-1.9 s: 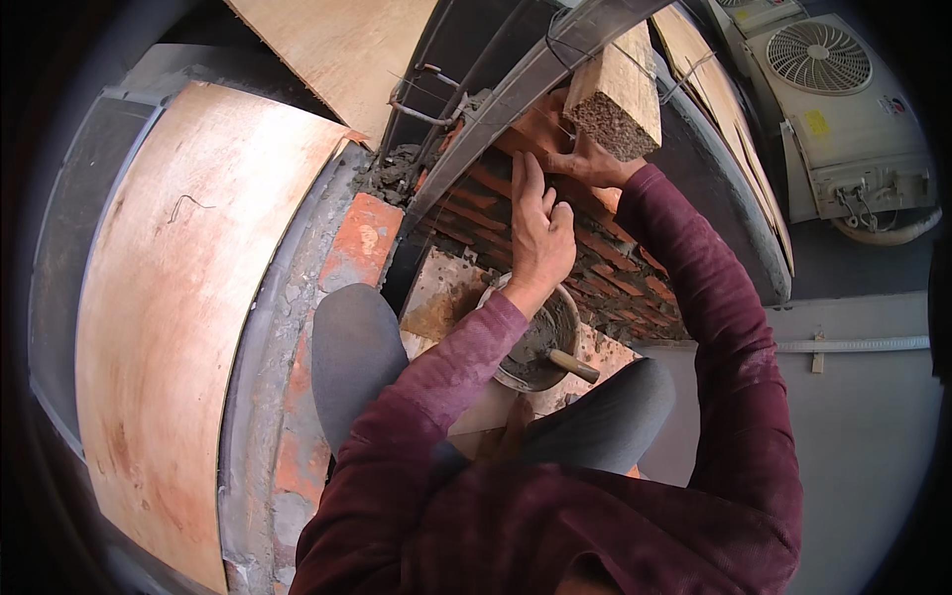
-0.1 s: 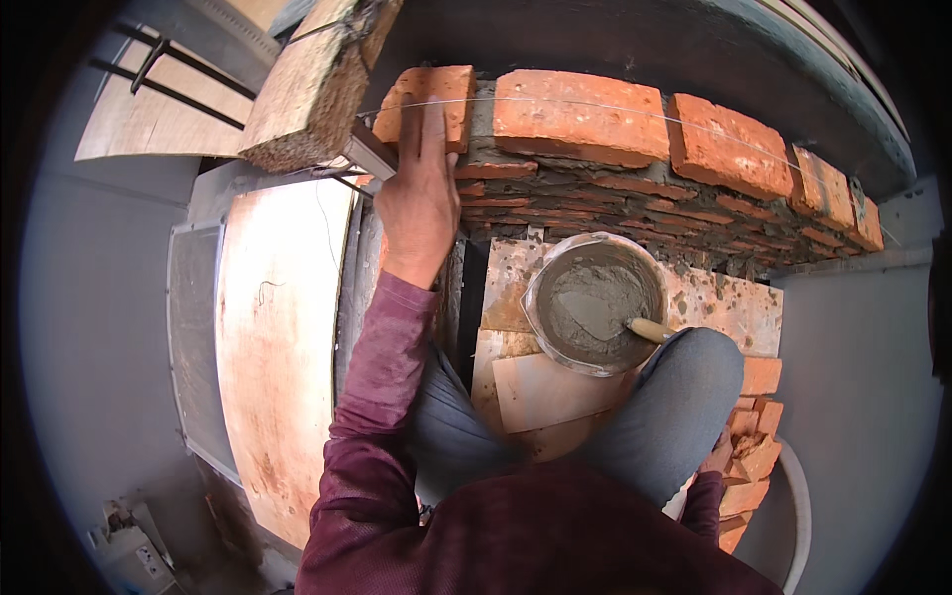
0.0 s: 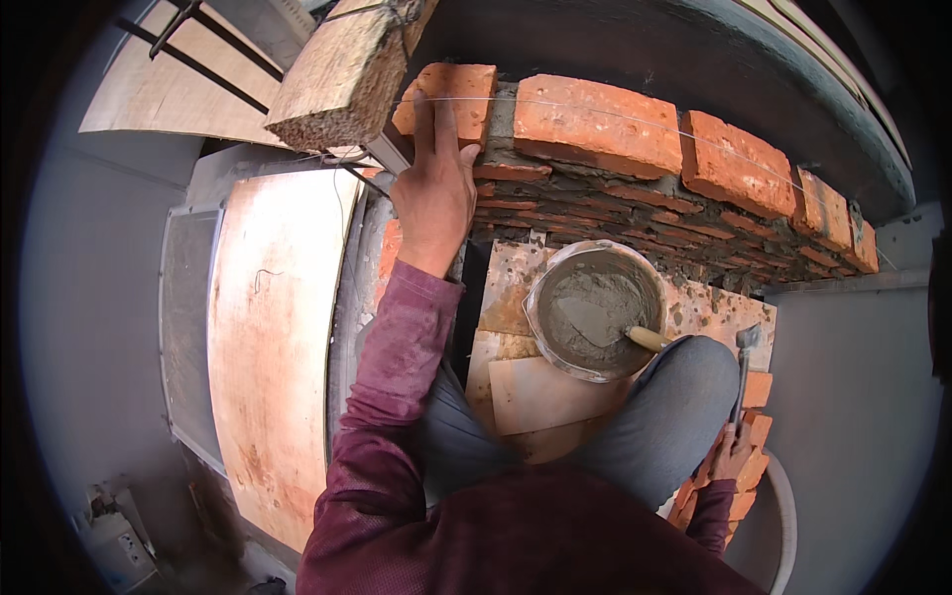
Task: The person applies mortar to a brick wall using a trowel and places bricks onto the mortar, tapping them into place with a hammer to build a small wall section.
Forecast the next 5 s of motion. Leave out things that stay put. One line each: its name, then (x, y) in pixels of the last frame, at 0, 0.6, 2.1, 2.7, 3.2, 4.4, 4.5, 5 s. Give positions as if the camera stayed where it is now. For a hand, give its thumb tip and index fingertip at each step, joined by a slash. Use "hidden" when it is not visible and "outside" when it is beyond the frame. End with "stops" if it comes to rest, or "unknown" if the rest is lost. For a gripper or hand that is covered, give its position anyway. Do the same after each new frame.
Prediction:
short red brick: (449, 104) (463, 109) (459, 111) (455, 112) (458, 105) (468, 101) stops
metal hammer with dark grip: (742, 375) (556, 44) (535, 50) (520, 60) hidden hidden hidden hidden
left hand: (468, 146)/(447, 96) (482, 132)/(454, 110) (476, 138)/(459, 103) (475, 136)/(459, 105) (478, 146)/(472, 113) (509, 166)/(464, 119) stops
right hand: (732, 426)/(732, 424) (647, 74)/(601, 33) (630, 77)/(580, 42) (623, 74)/(572, 41) (632, 69)/(587, 32) (609, 70)/(571, 43) (620, 71)/(579, 42) (625, 76)/(583, 45)

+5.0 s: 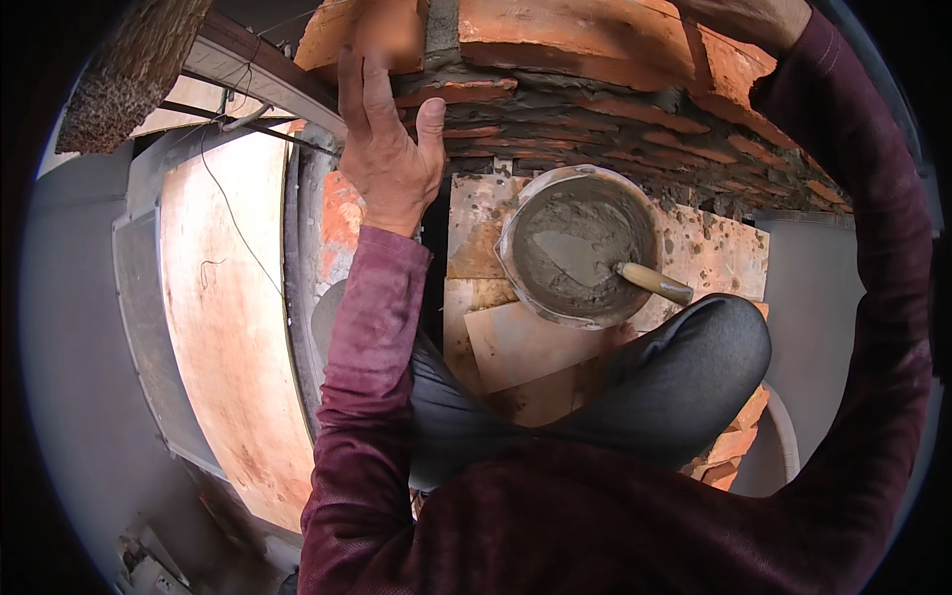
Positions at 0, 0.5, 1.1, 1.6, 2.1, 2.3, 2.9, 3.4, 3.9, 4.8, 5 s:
short red brick: (367, 34) (351, 45) (350, 50) (355, 49) (345, 56) (350, 40) stops
left hand: (443, 100)/(373, 51) (442, 104)/(372, 58) (438, 103)/(371, 57) (446, 105)/(379, 55) (473, 128)/(405, 68) (578, 254)/(571, 204) (510, 317)/(496, 300) (485, 251)/(472, 251) (499, 227)/(495, 223) (426, 42)/(380, 16) (421, 44)/(374, 15)
right hand: outside outside outside outside outside (839, 125)/(819, 38) (675, 385)/(673, 384) (731, 358)/(727, 357) (614, 281)/(622, 258) (643, 309)/(651, 285) (642, 306)/(651, 282)

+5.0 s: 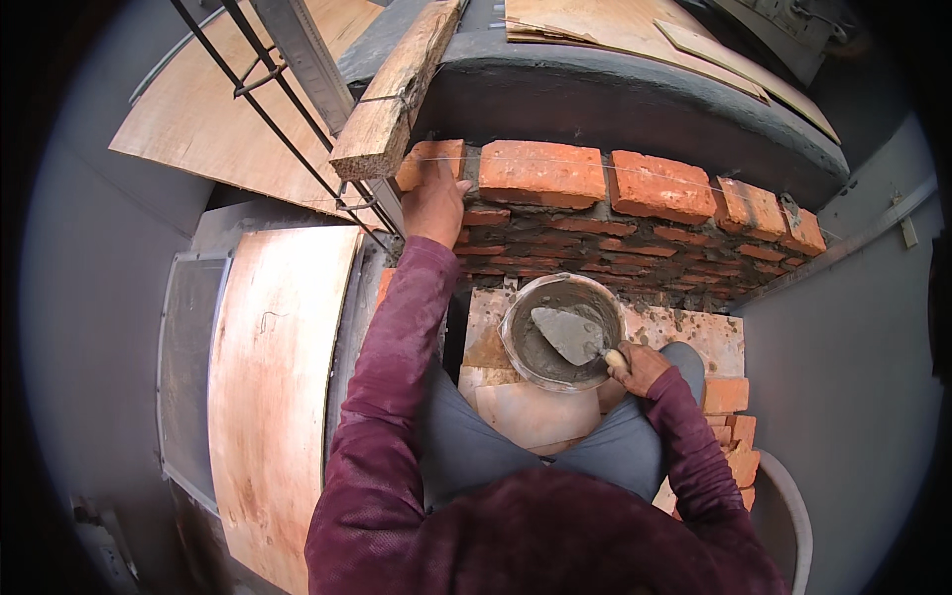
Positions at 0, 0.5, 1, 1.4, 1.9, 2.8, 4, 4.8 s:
trowel with wooden handle: (577, 338) (565, 346) (599, 323) (603, 311) (587, 368) (585, 313) (496, 132) (500, 132)
small mortar bucket: (562, 332) (562, 332) (563, 328) (566, 329) (565, 337) (537, 335) stops
left hand: (466, 178)/(442, 155) (483, 292)/(480, 290) (523, 305)/(503, 286) (517, 316)/(503, 307) (516, 319)/(517, 324) (465, 309)/(482, 317) (499, 233)/(464, 189) (501, 222)/(455, 177)
right hand: (613, 370)/(621, 354) (600, 359)/(604, 344) (645, 344)/(648, 333) (640, 330)/(642, 322) (594, 379)/(594, 370) (673, 331)/(662, 332) (546, 108)/(527, 93) (574, 118)/(576, 109)

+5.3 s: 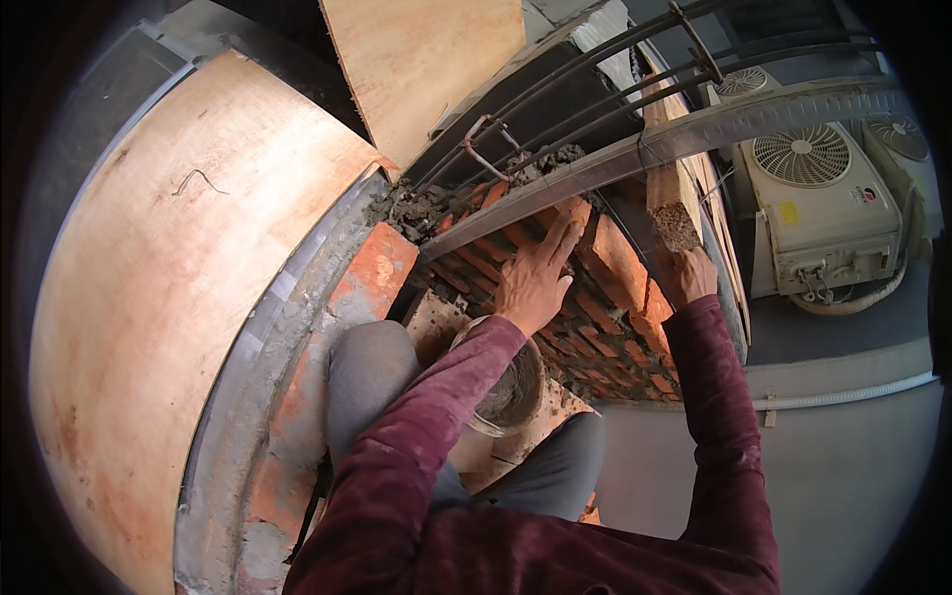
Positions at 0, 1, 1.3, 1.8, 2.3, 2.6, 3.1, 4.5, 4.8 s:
trowel with wooden handle: (637, 226) (622, 200) (646, 242) (656, 240) (593, 378) (518, 369) (493, 432) (676, 218) (666, 331)
small mortar bucket: (503, 384) (503, 384) (503, 384) (487, 371) (490, 378) (497, 384) (510, 400) (475, 368) (475, 370)
left hand: (565, 283)/(577, 223) (538, 281)/(547, 231) (495, 315)/(475, 279) (454, 326)/(423, 318) (455, 342)/(448, 325) (464, 350)/(460, 331) (489, 373)/(485, 353) (421, 315)/(422, 328) (422, 320)/(428, 329)
right hand: (672, 258)/(676, 256) (653, 207)/(647, 204) (684, 267)/(681, 258) (685, 289)/(682, 268) (627, 412)/(627, 397) (536, 396)/(534, 390) (491, 439)/(488, 430) (679, 278)/(685, 273) (701, 369)/(686, 372)

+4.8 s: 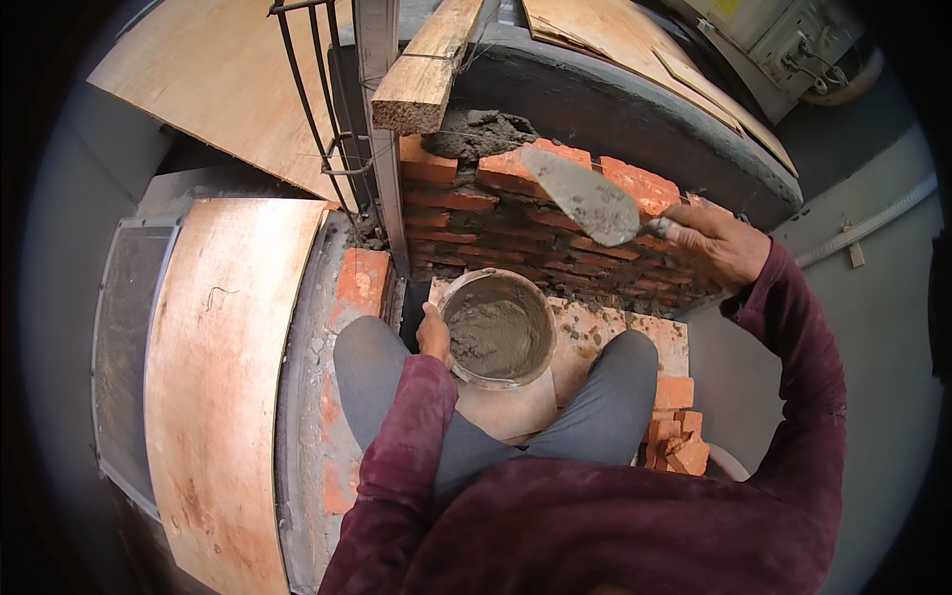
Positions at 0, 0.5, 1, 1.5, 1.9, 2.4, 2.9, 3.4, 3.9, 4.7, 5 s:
trowel with wooden handle: (589, 199) (505, 159) (474, 153) (530, 191) (551, 318) (523, 356) (511, 381) (535, 349) (606, 97) (622, 122) (593, 218)
small mortar bucket: (495, 329) (505, 323) (508, 323) (507, 323) (513, 330) (518, 340) (521, 352) (490, 328) (491, 326) (500, 323) (500, 325)
left hand: (424, 306)/(443, 311) (439, 293)/(457, 300) (442, 290)/(455, 298) (450, 295)/(459, 298) (460, 303)/(460, 292) (472, 318)/(470, 301) (486, 334)/(483, 317) (426, 313)/(437, 306) (430, 311)/(437, 305) (447, 300)/(452, 298) (445, 304)/(449, 304)
right hand: (661, 219)/(657, 233) (545, 177)/(547, 193) (505, 165)/(503, 191) (579, 231)/(586, 223) (594, 340)/(596, 324) (564, 372)/(562, 363) (524, 400)/(520, 388) (596, 379)/(582, 374) (672, 163)/(667, 142) (686, 163)/(679, 144) (651, 266)/(661, 255)

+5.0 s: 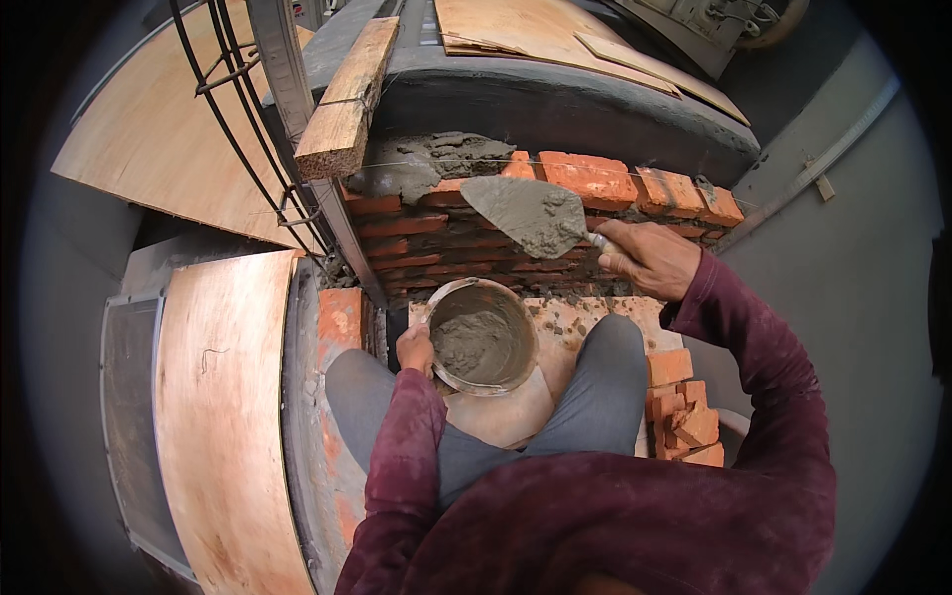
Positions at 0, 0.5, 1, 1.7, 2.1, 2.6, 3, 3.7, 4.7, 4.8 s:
trowel with wooden handle: (533, 216) (548, 186) (524, 222) (520, 350) (498, 373) (493, 334) (515, 322) (433, 117) (407, 195) (390, 196)
small mortar bucket: (479, 336) (482, 336) (485, 333) (500, 360) (496, 346) (472, 333) (468, 346) (476, 335) stops
left hand: (422, 327)/(426, 326) (427, 323)/(428, 318) (432, 320)/(433, 315) (458, 333)/(457, 322) (449, 333)/(447, 322) (411, 338)/(419, 328) (407, 336)/(416, 327) (413, 325)/(420, 323) stops
right hand: (600, 250)/(610, 236) (583, 202)/(585, 213) (572, 258)/(578, 253) (545, 369)/(540, 362) (522, 403)/(509, 391) (549, 356)/(536, 353) (592, 346)/(579, 341) (485, 136)/(483, 129) (434, 204)/(466, 226) (413, 203)/(448, 218)

